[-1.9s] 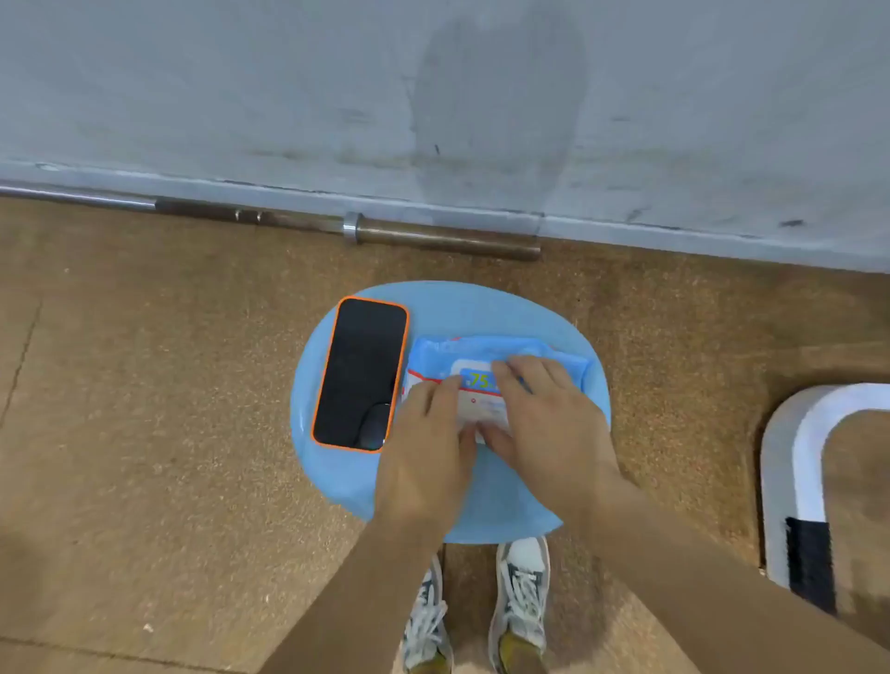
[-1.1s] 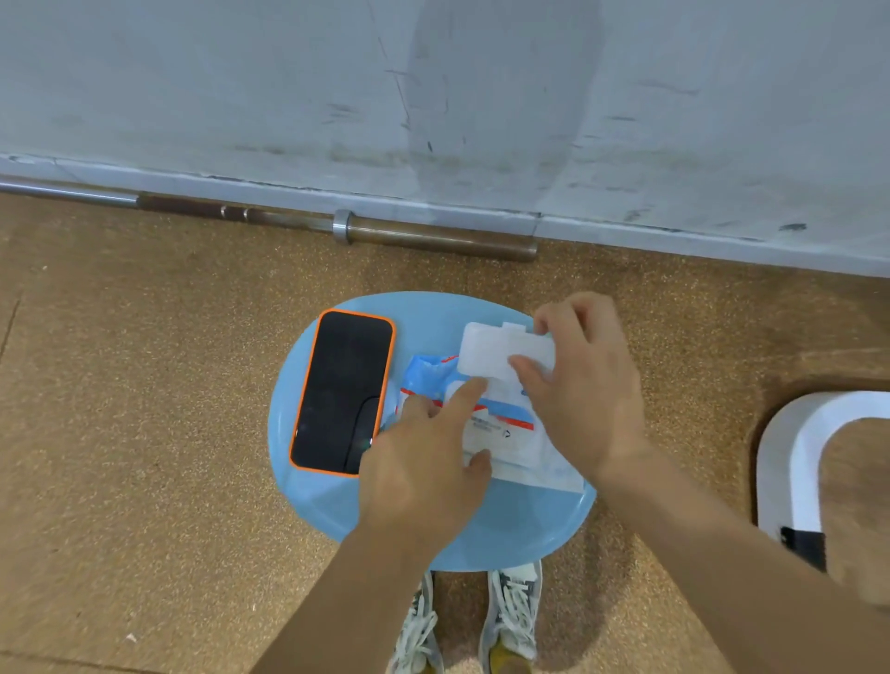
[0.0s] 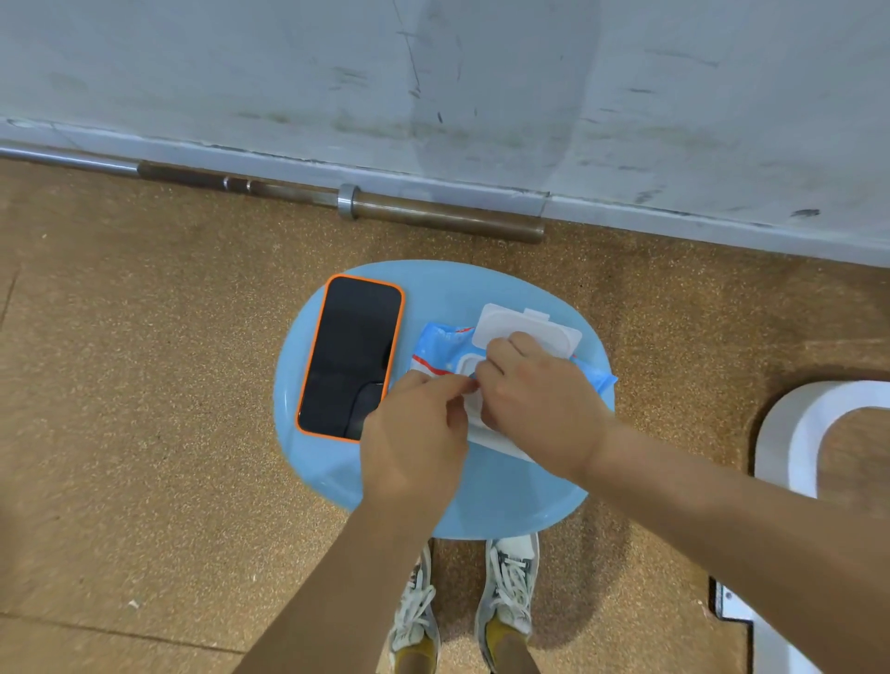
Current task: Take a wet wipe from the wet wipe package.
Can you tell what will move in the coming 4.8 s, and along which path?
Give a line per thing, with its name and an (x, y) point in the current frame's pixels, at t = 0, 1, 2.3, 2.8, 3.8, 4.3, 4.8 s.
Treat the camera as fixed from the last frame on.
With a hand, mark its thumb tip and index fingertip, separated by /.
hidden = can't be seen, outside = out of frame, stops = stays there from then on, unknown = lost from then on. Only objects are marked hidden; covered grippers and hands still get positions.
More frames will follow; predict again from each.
blue and white wet wipe package: (501, 389) (497, 395) (512, 407) (513, 411) (514, 398) (517, 405) (517, 405)
white wet wipe: hidden (513, 416) (510, 401) (504, 422) (502, 417) (499, 390) (387, 406)
left hand: (452, 390)/(476, 372) (501, 435)/(503, 438) (525, 401)/(496, 401) (491, 408)/(489, 405) (484, 390)/(488, 402) (450, 357)/(466, 363) (370, 336)/(381, 355)
right hand: (499, 400)/(507, 400) (524, 425)/(507, 382) (530, 402)/(500, 382) (545, 423)/(533, 421) (513, 428)/(505, 429) (536, 369)/(510, 362) (649, 413)/(627, 398)

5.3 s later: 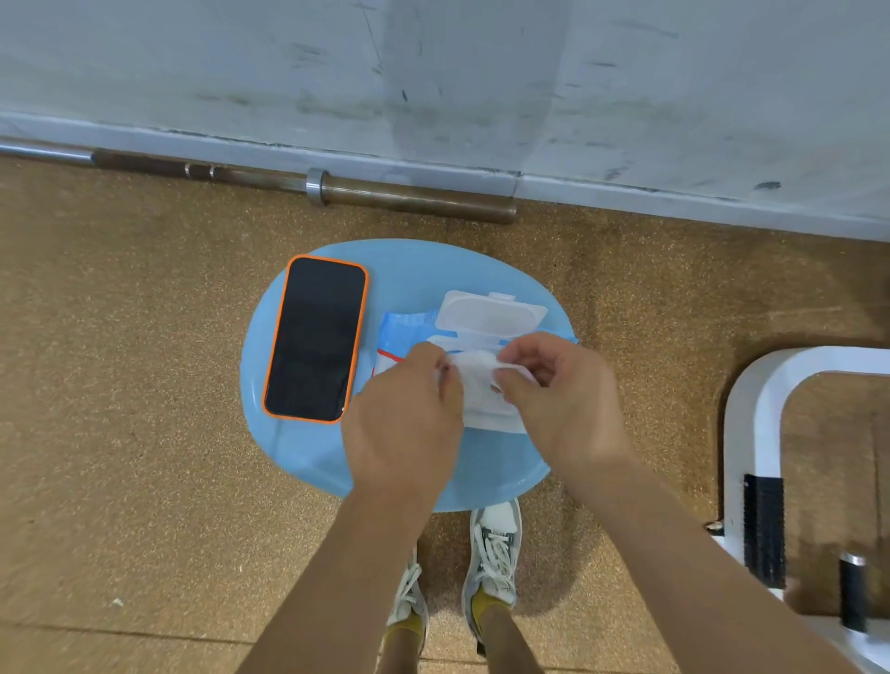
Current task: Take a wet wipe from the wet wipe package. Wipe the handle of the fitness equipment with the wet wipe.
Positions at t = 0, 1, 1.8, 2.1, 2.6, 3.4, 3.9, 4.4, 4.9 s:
blue and white wet wipe package: (473, 366) (469, 362) (498, 388) stops
white wet wipe: (480, 379) hidden (414, 438) (642, 436) hidden hidden hidden hidden hidden
left hand: (449, 348)/(443, 349) (463, 375)/(472, 350) (427, 389)/(454, 364) (601, 329)/(579, 236) unknown
right hand: (499, 373)/(495, 365) (545, 330)/(526, 258) (468, 371)/(459, 348) (709, 336)/(614, 332) unknown

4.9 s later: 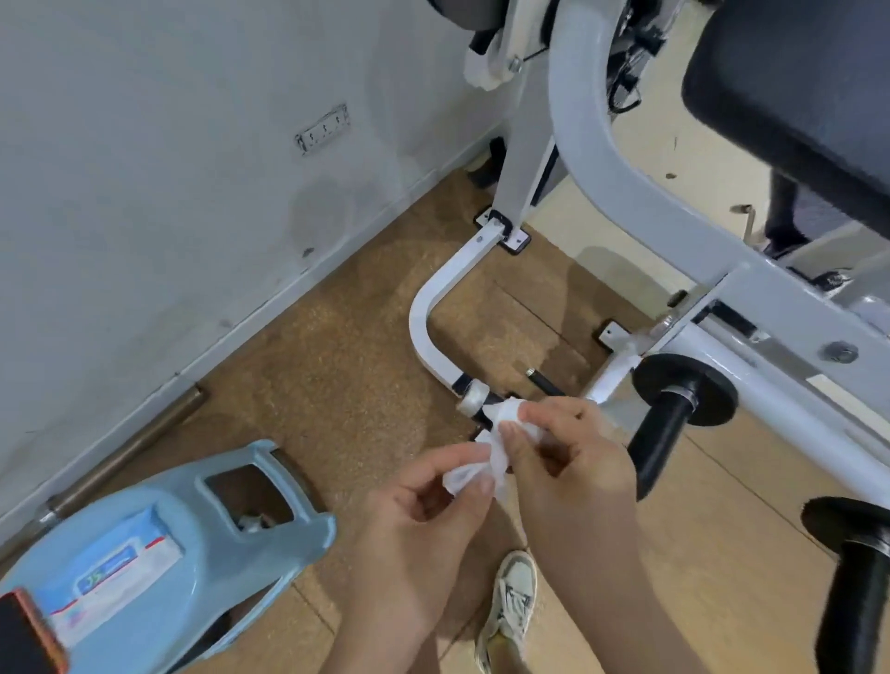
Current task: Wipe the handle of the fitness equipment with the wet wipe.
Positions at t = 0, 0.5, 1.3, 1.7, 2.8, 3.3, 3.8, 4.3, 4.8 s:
white wet wipe: (494, 445) (488, 394) (482, 377) (478, 396) (501, 426) (495, 415) (505, 405) (526, 431) (545, 444)
left hand: (493, 476)/(501, 458) (469, 427)/(481, 419) (480, 439)/(496, 371) (496, 399)/(522, 393) (489, 449)/(518, 407) (473, 418)/(508, 367) (490, 409)/(526, 388) (491, 394)/(526, 399) (492, 407)/(538, 405)
right hand: (506, 429)/(504, 417) (492, 412)/(497, 392) (494, 422)/(476, 394) (528, 469)/(510, 419) (516, 492)/(500, 455) (501, 440)/(507, 404) (522, 407)/(514, 393) (535, 439)/(531, 427) (557, 447)/(559, 430)

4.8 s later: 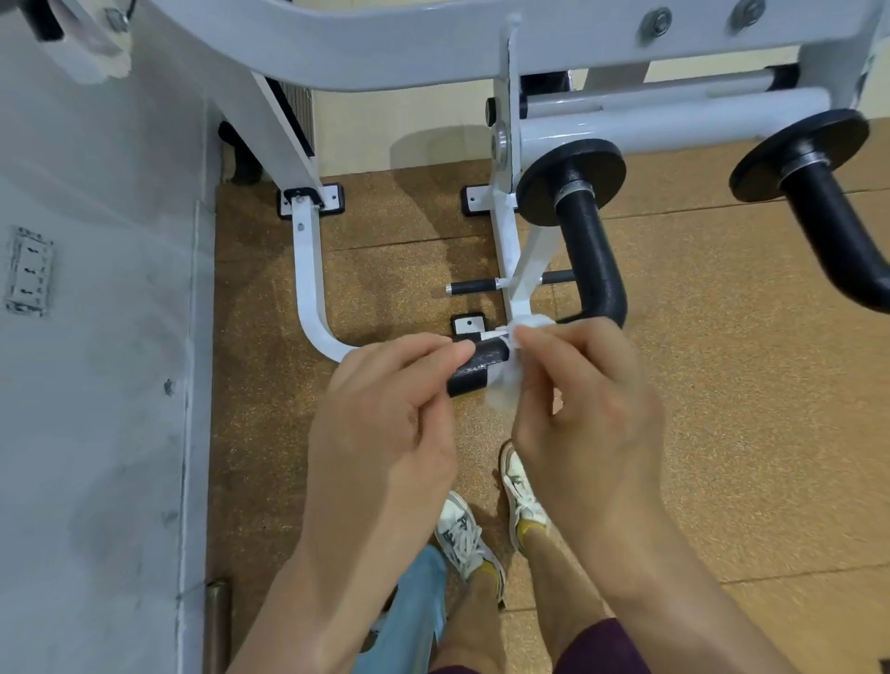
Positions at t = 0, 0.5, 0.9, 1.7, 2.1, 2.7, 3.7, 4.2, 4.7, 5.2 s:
white wet wipe: (512, 359) (519, 354) (533, 352) (596, 317) (597, 313) (606, 302) (579, 217) (584, 178) (580, 180) (593, 182)
left hand: (435, 379)/(471, 333) (487, 374)/(495, 333) (506, 374)/(518, 321) (592, 346)/(600, 308) (564, 319)/(593, 302) (585, 321)/(591, 317) (586, 251)/(587, 215) (571, 238)/(584, 188) (578, 216)/(598, 161) (615, 156)/(594, 167)
right hand: (524, 351)/(511, 332) (538, 362)/(526, 336) (564, 342)/(547, 318) (613, 339)/(604, 315) (605, 324)/(601, 313) (615, 317)/(608, 312) (599, 214)/(589, 210) (594, 172)/(592, 179) (598, 173)/(588, 173) (636, 202)/(622, 172)

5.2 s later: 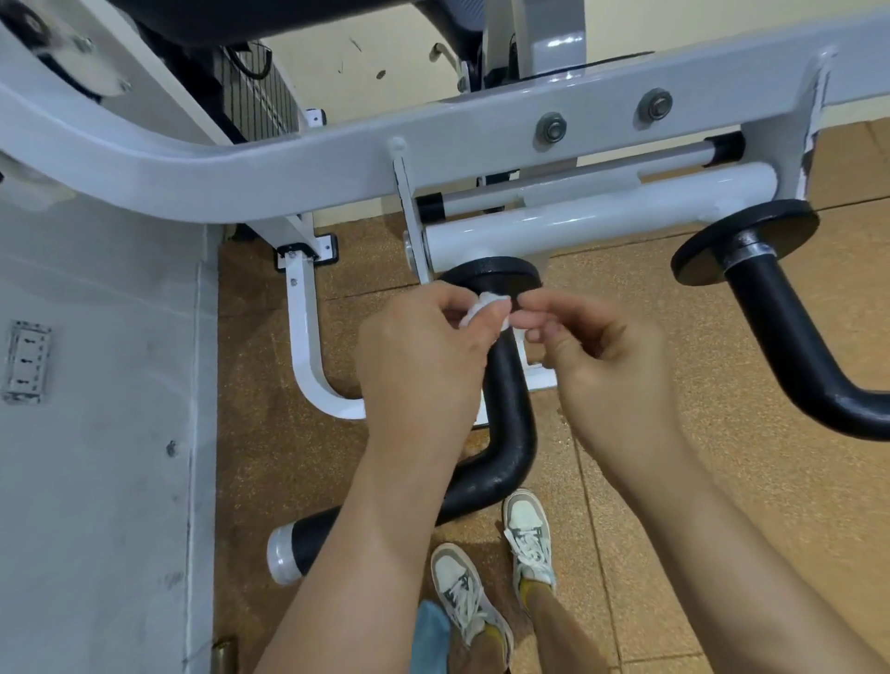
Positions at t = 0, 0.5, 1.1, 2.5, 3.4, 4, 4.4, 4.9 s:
white wet wipe: (487, 308) (473, 310) (463, 324) (484, 406) (473, 449) (431, 465) (380, 487) (270, 562)
left hand: (504, 286)/(491, 289) (483, 303)/(483, 307) (465, 309)/(467, 319) (487, 396)/(479, 392) (489, 427)/(481, 463) (451, 456)/(437, 504) (411, 472)/(413, 505) (304, 505)/(324, 519)
right hand: (541, 323)/(515, 300) (524, 326)/(498, 316) (527, 336)/(496, 324) (517, 431)/(495, 343) (511, 467)/(498, 365) (499, 490)/(484, 410) (495, 495)/(471, 429) (439, 548)/(412, 491)

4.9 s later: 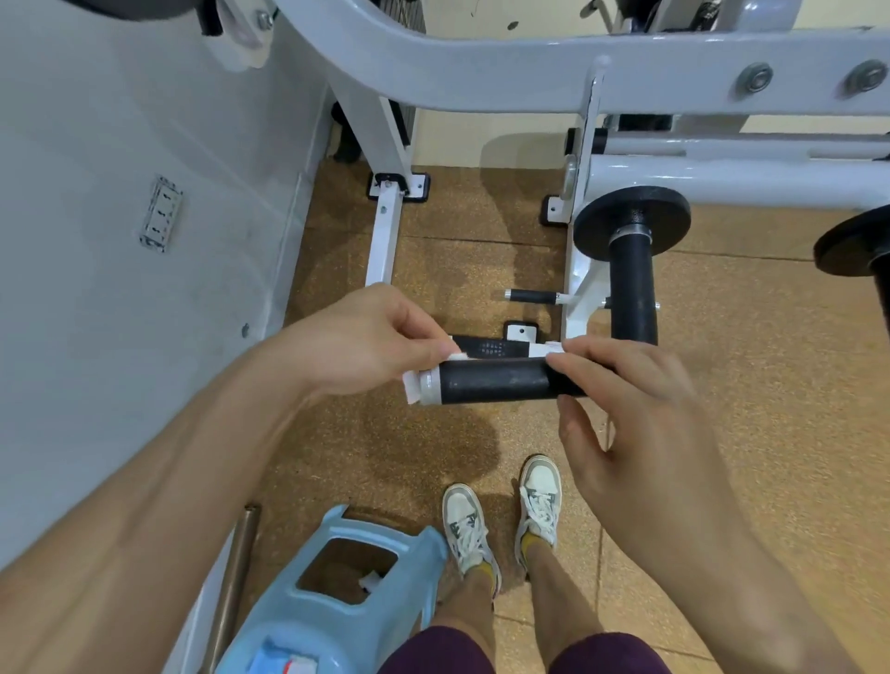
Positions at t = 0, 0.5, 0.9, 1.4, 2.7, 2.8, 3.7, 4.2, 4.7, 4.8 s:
white wet wipe: (420, 381) (453, 364) (463, 357) (397, 415) (510, 413) (454, 416) (558, 408) (648, 387) (645, 385) (658, 368)
left hand: (456, 346)/(469, 362) (454, 356)/(468, 343) (462, 348)/(468, 376) (414, 362)/(425, 375) (439, 385)/(467, 352) (438, 380)/(469, 354) (516, 393)/(551, 355) (541, 384)/(577, 352) (602, 374)/(622, 352) (608, 371)/(630, 350)
right hand: (564, 406)/(550, 357) (555, 418)/(537, 370) (537, 425)/(519, 383) (539, 441)/(527, 410) (492, 409)/(484, 381) (431, 411)/(418, 385) (545, 415)/(545, 384) (639, 393)/(649, 377) (644, 380)/(640, 356) (654, 366)/(648, 338)

